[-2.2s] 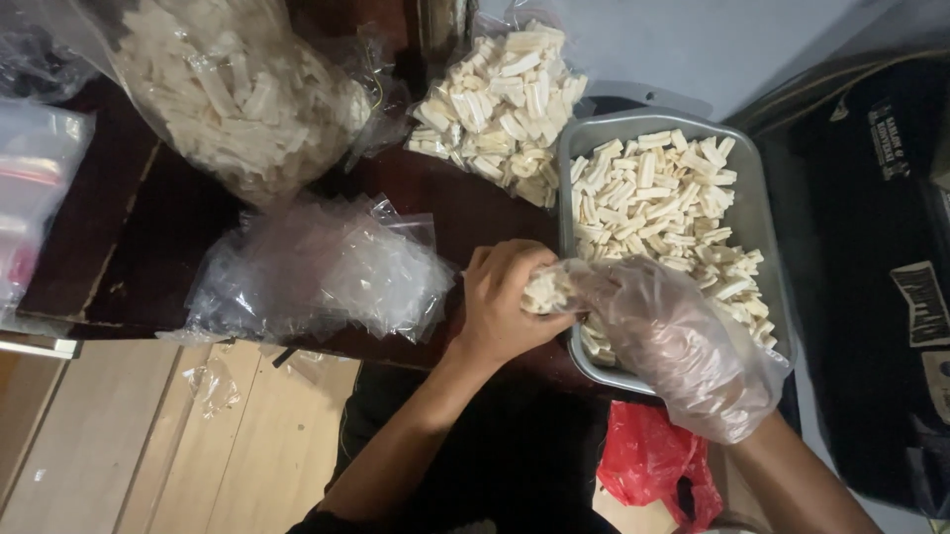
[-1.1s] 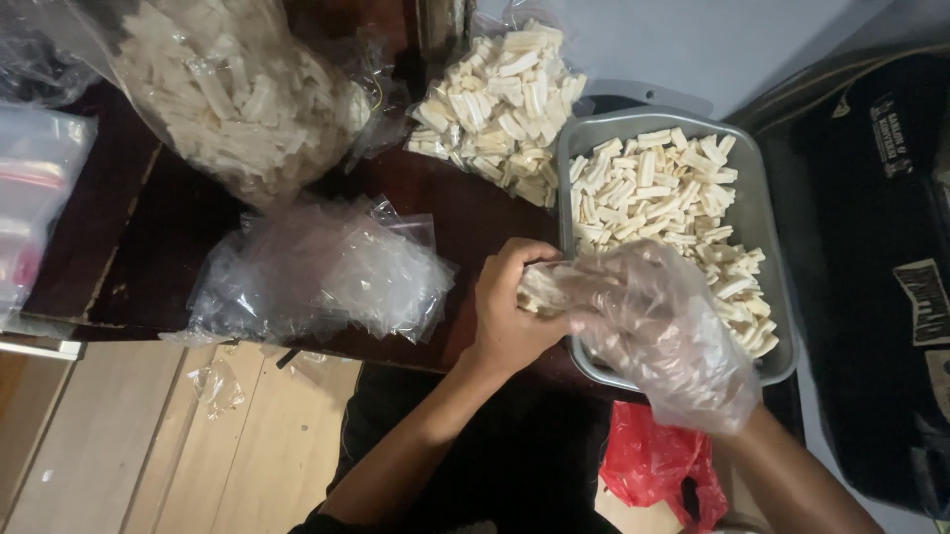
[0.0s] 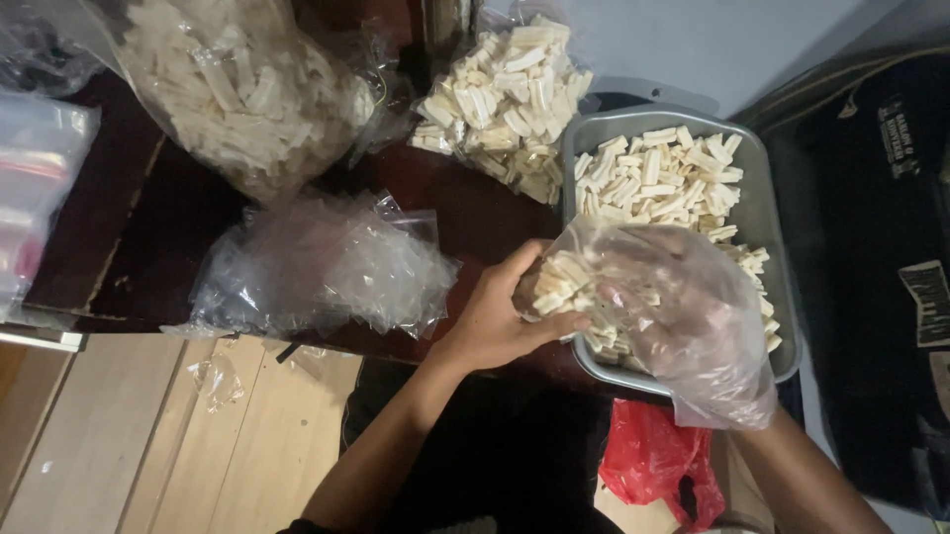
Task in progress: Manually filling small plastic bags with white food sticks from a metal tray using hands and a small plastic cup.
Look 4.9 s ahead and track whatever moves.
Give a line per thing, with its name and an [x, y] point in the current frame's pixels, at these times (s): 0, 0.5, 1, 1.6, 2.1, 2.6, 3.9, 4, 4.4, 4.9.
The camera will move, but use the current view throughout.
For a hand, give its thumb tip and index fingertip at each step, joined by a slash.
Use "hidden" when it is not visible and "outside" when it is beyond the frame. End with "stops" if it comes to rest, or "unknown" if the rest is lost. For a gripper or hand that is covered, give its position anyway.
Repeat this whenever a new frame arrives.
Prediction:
small clear bag of food sticks: [570, 280] [565, 289] [559, 278] [395, 113] [401, 95] [419, 108] [414, 119] [414, 115] [422, 94] [416, 93]
left hand: [587, 332]/[574, 262] [592, 334]/[577, 261] [580, 320]/[565, 241] [413, 138]/[376, 98] [398, 121]/[378, 44] [433, 103]/[430, 78] [409, 72]/[413, 50] [403, 75]/[407, 48] [402, 99]/[409, 42] [391, 98]/[414, 35]
right hand: [606, 285]/[607, 266] [609, 291]/[609, 271] [620, 295]/[614, 259] [731, 210]/[741, 206] [711, 222]/[722, 216] [708, 227]/[718, 219] stops

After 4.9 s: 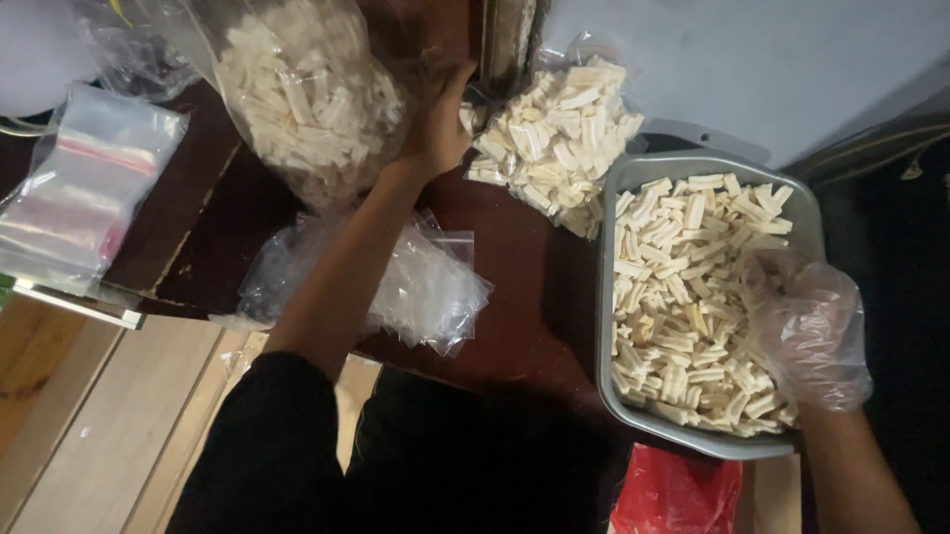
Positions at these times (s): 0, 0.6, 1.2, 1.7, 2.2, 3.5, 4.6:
small clear bag of food sticks: [471, 116] [462, 133] stops
small clear plastic bag: hidden [429, 278] [469, 263] [551, 330] [603, 333] [586, 317] [604, 322]
left hand: [447, 119]/[475, 63] [411, 294]/[419, 226] [439, 255]/[449, 222] [571, 322]/[560, 291] [611, 326]/[596, 285] [612, 332]/[603, 287] [634, 396]/[623, 285]
right hand: [749, 272]/[761, 263] [757, 274]/[765, 266] [748, 268]/[757, 261] [625, 341]/[611, 321] [612, 344]/[625, 315] [625, 344]/[619, 324] [632, 359]/[635, 322]

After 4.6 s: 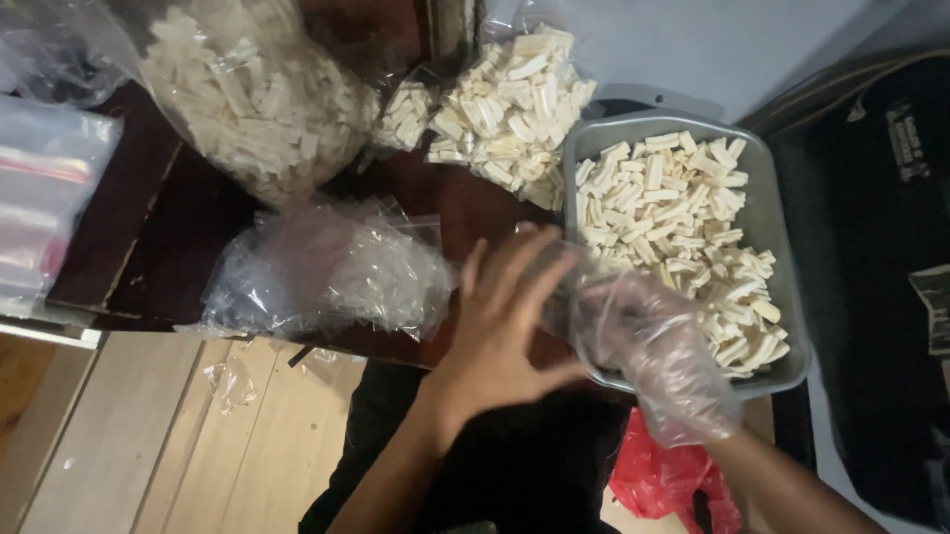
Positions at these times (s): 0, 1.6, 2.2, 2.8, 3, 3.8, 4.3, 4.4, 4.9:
small clear plastic bag: [557, 289] [561, 403] [536, 322] [542, 295] [552, 299] [601, 310] [581, 284] [582, 284] [600, 290]
white food stick: hidden hidden hidden [599, 264] [589, 281] hidden hidden hidden hidden
handful of white food sticks: hidden hidden hidden hidden hidden [678, 271] [644, 247] [643, 247] [633, 257]
left hand: [593, 359]/[569, 250] [590, 409]/[577, 357] [561, 337]/[562, 274] [554, 315]/[564, 244] [565, 315]/[585, 245] [612, 321]/[621, 255] [583, 303]/[582, 239] [586, 303]/[588, 239] [623, 305]/[621, 226]
right hand: [585, 323]/[585, 285] [616, 303]/[597, 291] [592, 305]/[580, 292] [603, 292]/[597, 274] [619, 311]/[614, 281] [683, 248]/[657, 247] [652, 257]/[633, 227] [657, 255]/[635, 231] [626, 273]/[621, 247]

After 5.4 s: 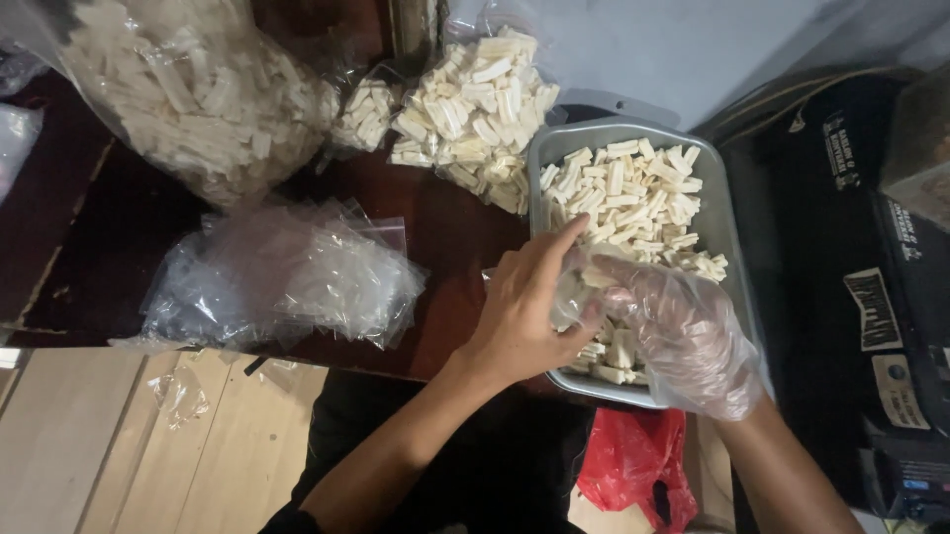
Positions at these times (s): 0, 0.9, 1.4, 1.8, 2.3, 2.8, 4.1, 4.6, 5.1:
small clear plastic bag: [567, 294] [501, 268] [495, 255] [519, 279] [522, 289] [529, 295] [555, 307] [581, 329] [584, 330]
left hand: [593, 308]/[589, 217] [548, 269]/[530, 223] [532, 235]/[510, 196] [539, 289]/[535, 240] [542, 299]/[543, 254] [540, 313]/[544, 258] [571, 319]/[562, 268] [584, 347]/[584, 297] [589, 350]/[588, 299]
right hand: [620, 299]/[612, 260] [612, 282]/[616, 254] [585, 325]/[563, 308] [565, 310]/[552, 295] [597, 274]/[580, 255] [597, 276]/[586, 260] [586, 295]/[585, 292] [601, 303]/[611, 290] [599, 314]/[586, 282]

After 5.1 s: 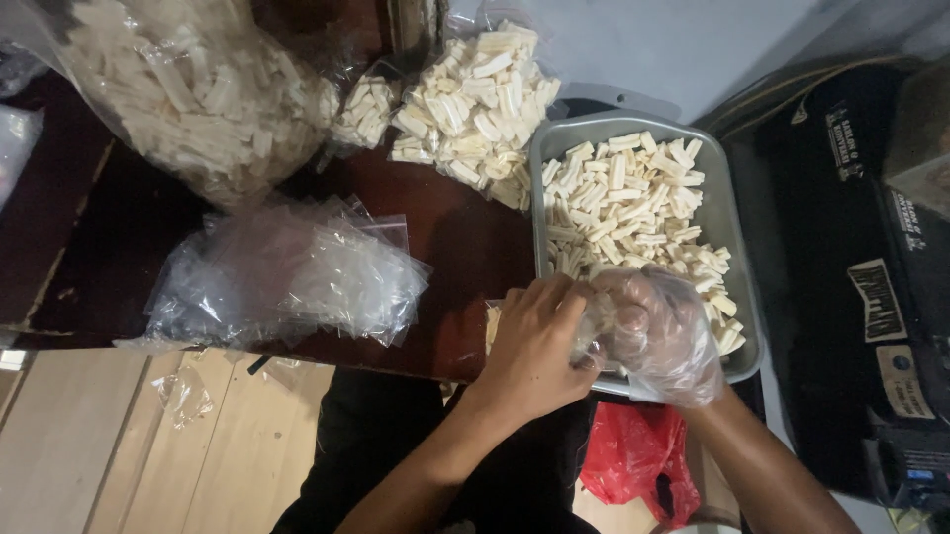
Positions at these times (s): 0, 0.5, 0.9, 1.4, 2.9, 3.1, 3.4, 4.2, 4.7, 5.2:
small clear plastic bag: [589, 329] [591, 329] [579, 319] [503, 270] [487, 269] [496, 265] [506, 280] [540, 302] [540, 274] [535, 275]
left hand: [593, 349]/[593, 297] [591, 349]/[599, 283] [588, 342]/[581, 282] [542, 277]/[520, 240] [528, 277]/[498, 231] [527, 280]/[499, 244] [551, 291]/[514, 247] [572, 338]/[545, 256] [546, 310]/[522, 253] [527, 306]/[506, 263]
right hand: [604, 313]/[592, 281] [760, 273]/[647, 261] [657, 277]/[639, 256] [599, 258]/[597, 245] [583, 304]/[562, 277] [577, 316]/[559, 304] [587, 292]/[569, 269] [538, 347]/[545, 304] [575, 312]/[571, 306] [590, 282]/[599, 294]

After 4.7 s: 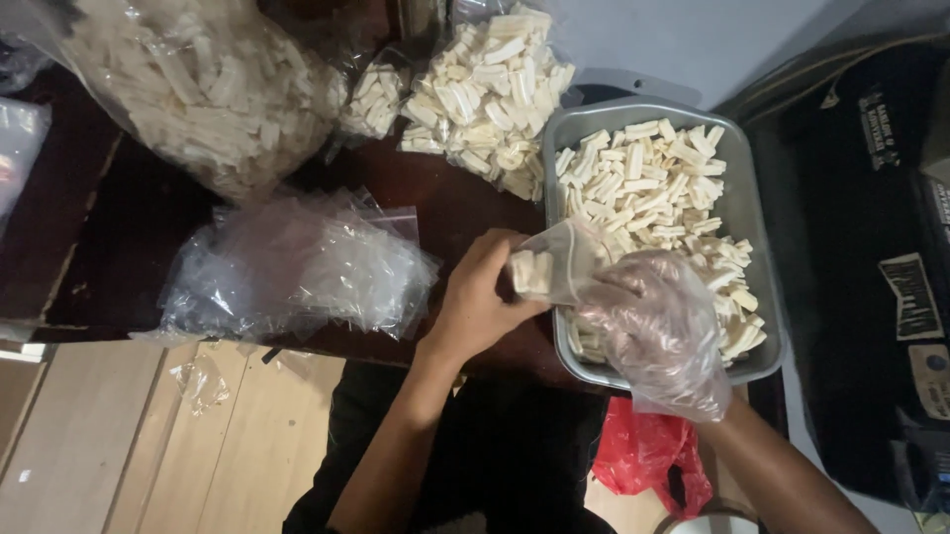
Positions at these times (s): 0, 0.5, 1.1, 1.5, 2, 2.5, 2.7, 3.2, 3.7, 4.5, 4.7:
small clear plastic bag: [552, 267] [547, 267] [548, 258] [549, 265] [544, 270] [508, 269] [495, 262] [514, 254] [530, 259] [513, 248] [529, 260]
left hand: [558, 303]/[534, 244] [538, 298]/[517, 255] [530, 300]/[518, 233] [545, 307]/[531, 222] [544, 316]/[521, 217] [557, 284]/[523, 236] [541, 273]/[506, 226] [550, 264]/[520, 225] [562, 274]/[544, 223] [570, 267]/[534, 210] [566, 285]/[537, 210]
right hand: [588, 306]/[584, 300] [604, 276]/[614, 288] [605, 280]/[599, 285] [597, 288]/[585, 290] [593, 293]/[581, 295] [601, 262]/[595, 253] [591, 295]/[583, 260] [600, 293]/[589, 287] [585, 271]/[571, 257] [582, 293]/[573, 287] [594, 302]/[587, 282]

